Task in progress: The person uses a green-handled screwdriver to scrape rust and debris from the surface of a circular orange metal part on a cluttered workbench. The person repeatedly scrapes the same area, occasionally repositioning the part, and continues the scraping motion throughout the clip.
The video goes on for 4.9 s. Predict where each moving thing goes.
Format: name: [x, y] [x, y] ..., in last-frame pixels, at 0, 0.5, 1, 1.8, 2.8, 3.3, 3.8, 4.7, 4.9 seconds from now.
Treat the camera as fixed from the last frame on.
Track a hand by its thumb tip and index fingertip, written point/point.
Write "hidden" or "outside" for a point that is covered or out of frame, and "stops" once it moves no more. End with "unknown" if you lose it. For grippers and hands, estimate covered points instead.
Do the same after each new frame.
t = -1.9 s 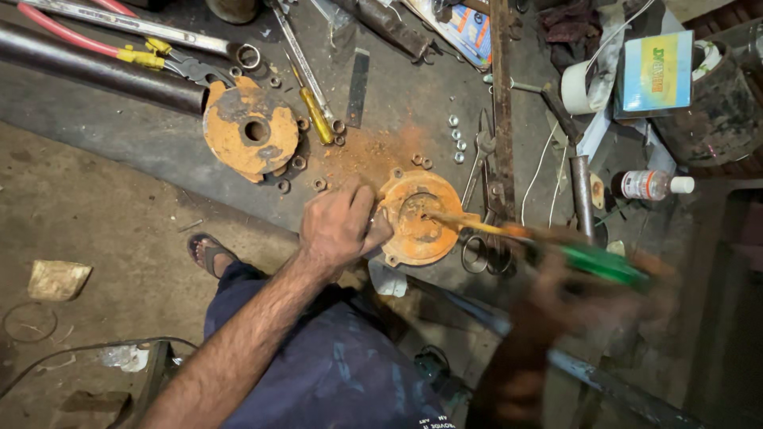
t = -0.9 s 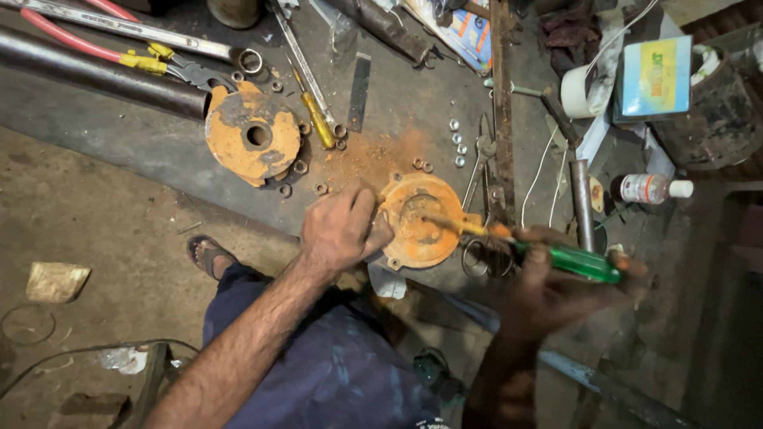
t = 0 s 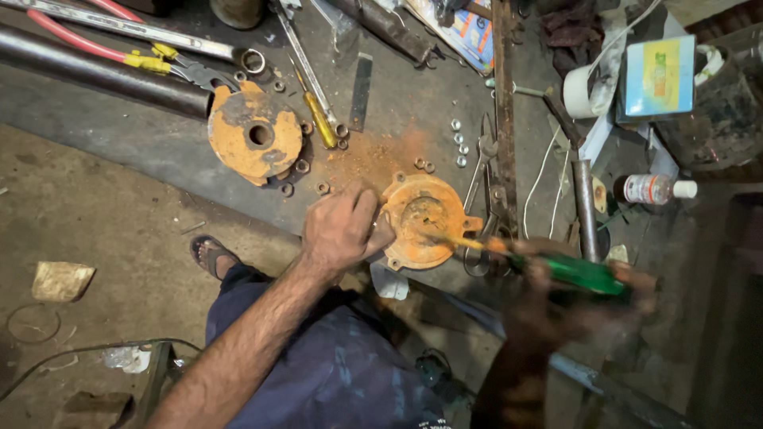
green-handled screwdriver: [525, 259] [536, 268] [570, 284] [531, 286] [522, 270] [561, 298] [565, 307] [573, 304] [554, 296]
right hand: [552, 263]/[634, 276] [562, 262]/[629, 279] [583, 283]/[609, 269] [580, 318]/[585, 292] [606, 317]/[616, 309] [611, 339]/[561, 297] [584, 329]/[583, 291] [544, 279]/[622, 309] [571, 306]/[644, 320]

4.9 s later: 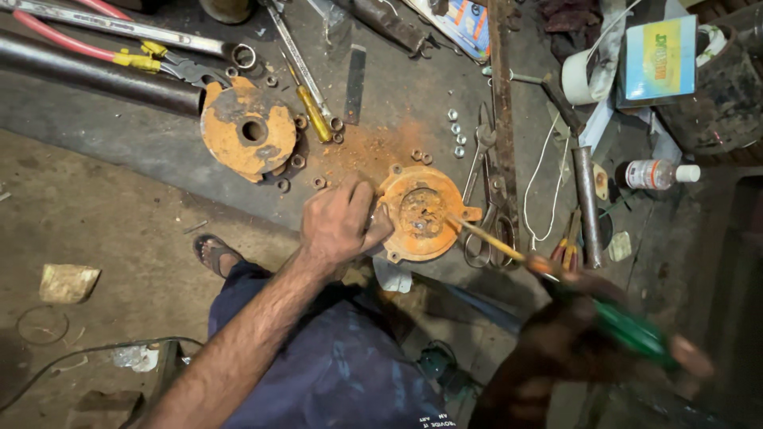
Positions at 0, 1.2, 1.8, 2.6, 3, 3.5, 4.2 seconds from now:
green-handled screwdriver: [558, 282] [575, 281] [556, 262] [558, 275] [517, 254] [571, 283] [575, 308]
right hand: [576, 292]/[650, 303] [561, 263]/[611, 274] [565, 246]/[592, 253] [568, 275]/[625, 275] [532, 261]/[597, 279] [569, 272]/[657, 305] [551, 270]/[618, 310]

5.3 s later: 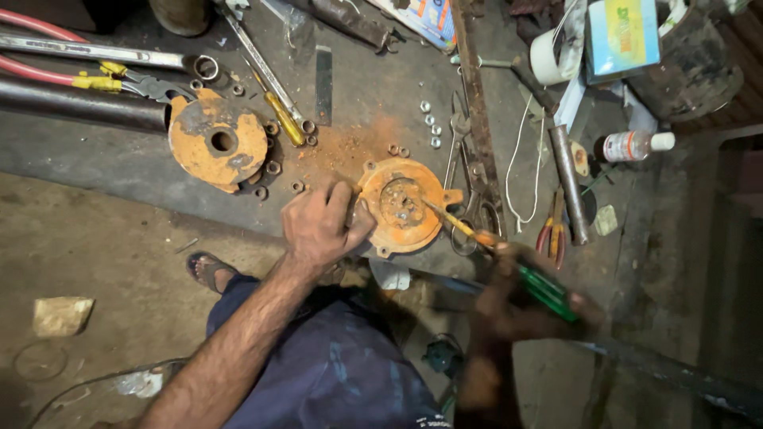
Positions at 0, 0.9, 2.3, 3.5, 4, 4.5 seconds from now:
green-handled screwdriver: [498, 256] [481, 250] [505, 193] [533, 205] [518, 203] [502, 189]
left hand: [365, 205]/[349, 195] [366, 205]/[351, 194] [368, 213]/[362, 199] stops
right hand: [522, 258]/[586, 292] [572, 315]/[545, 264] [529, 178]/[621, 153] [525, 185]/[601, 175] [535, 192]/[614, 178] [547, 175]/[622, 173]

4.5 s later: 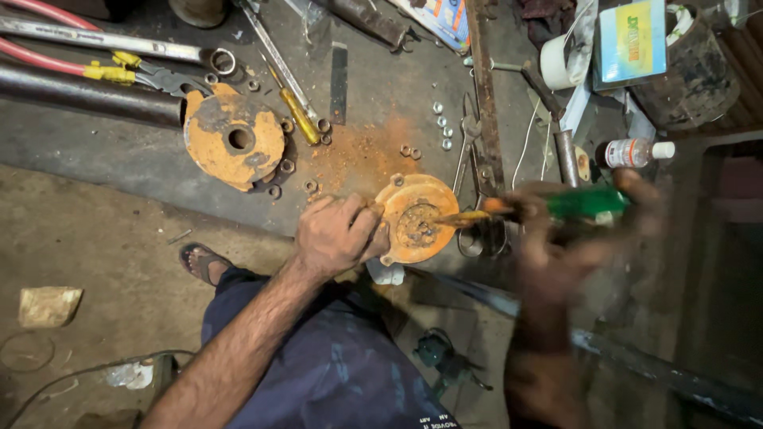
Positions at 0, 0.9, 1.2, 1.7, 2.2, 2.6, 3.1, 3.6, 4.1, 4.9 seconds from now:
green-handled screwdriver: [531, 211] [536, 203] [553, 221] [542, 226] [515, 221] [549, 220] [510, 214] [524, 209] [544, 217] [486, 265]
left hand: [381, 224]/[373, 214] [380, 224]/[375, 210] [379, 227]/[374, 208] [375, 225]/[373, 206] [379, 221]/[373, 207] [379, 224]/[371, 209] [373, 223]/[370, 205] [376, 223]/[372, 206] [376, 221]/[370, 202] [377, 213]/[362, 197]
right hand: [577, 199]/[664, 208] [587, 199]/[696, 181] [558, 213]/[644, 205] [524, 217]/[616, 208] [531, 199]/[639, 175] [544, 202]/[634, 200] [519, 197]/[616, 174] [533, 187]/[637, 166] [542, 198]/[672, 203] [489, 270]/[527, 269]

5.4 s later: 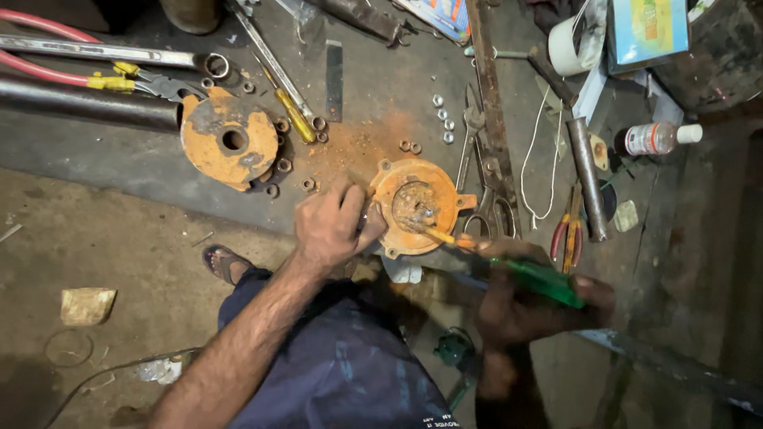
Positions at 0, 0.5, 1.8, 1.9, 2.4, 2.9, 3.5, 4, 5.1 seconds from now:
green-handled screwdriver: [495, 259] [487, 246] [468, 278] [488, 273] [488, 288] [486, 270] [477, 279] [486, 265] [509, 266]
left hand: [379, 210]/[361, 201] [375, 207]/[356, 200] [373, 199]/[357, 193] [374, 197]/[359, 191] [368, 194]/[357, 189] [369, 195]/[355, 195] [365, 199]/[353, 173] [357, 199]/[356, 174] [346, 200]/[350, 175]
right hand: [495, 263]/[560, 282] [498, 251]/[549, 273] [493, 289]/[524, 283] [497, 289]/[525, 283] [482, 290]/[506, 284] [503, 293]/[521, 277] [504, 307]/[510, 283] [514, 298]/[510, 268] [525, 276]/[586, 297]

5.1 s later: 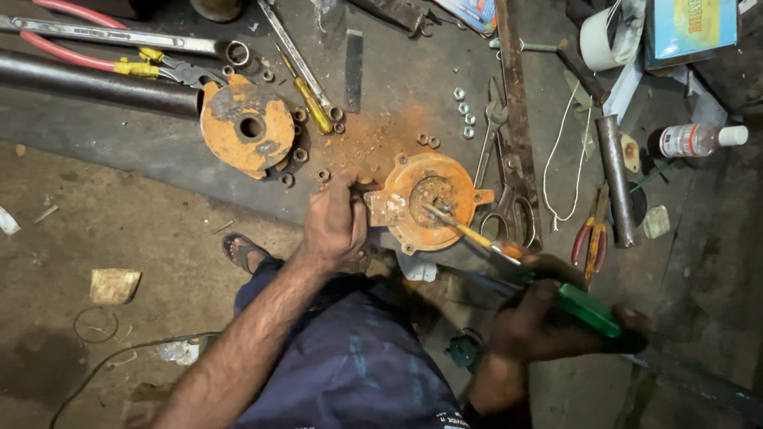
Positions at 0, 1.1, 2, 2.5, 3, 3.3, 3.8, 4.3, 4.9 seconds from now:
green-handled screwdriver: [521, 267] [461, 287] [466, 290] [477, 278] [513, 288] [514, 286] [510, 273] [495, 258] [483, 245]
round rusty orange housing with recessed center: [428, 201] [428, 203] [428, 205] [430, 199] [426, 186] [427, 183] [427, 186] stops
left hand: [356, 196]/[360, 171] [364, 190]/[360, 163] [364, 187]/[362, 165] [365, 191]/[363, 173] [369, 186]/[371, 163] [371, 186]/[378, 161] [372, 184]/[371, 160] stops
right hand: [538, 277]/[604, 301] [488, 306]/[470, 281] [475, 298]/[475, 278] [480, 272]/[522, 271] [548, 329]/[533, 286] [570, 321]/[534, 291] [596, 309]/[537, 280] [526, 275]/[547, 267] [501, 254]/[505, 236]

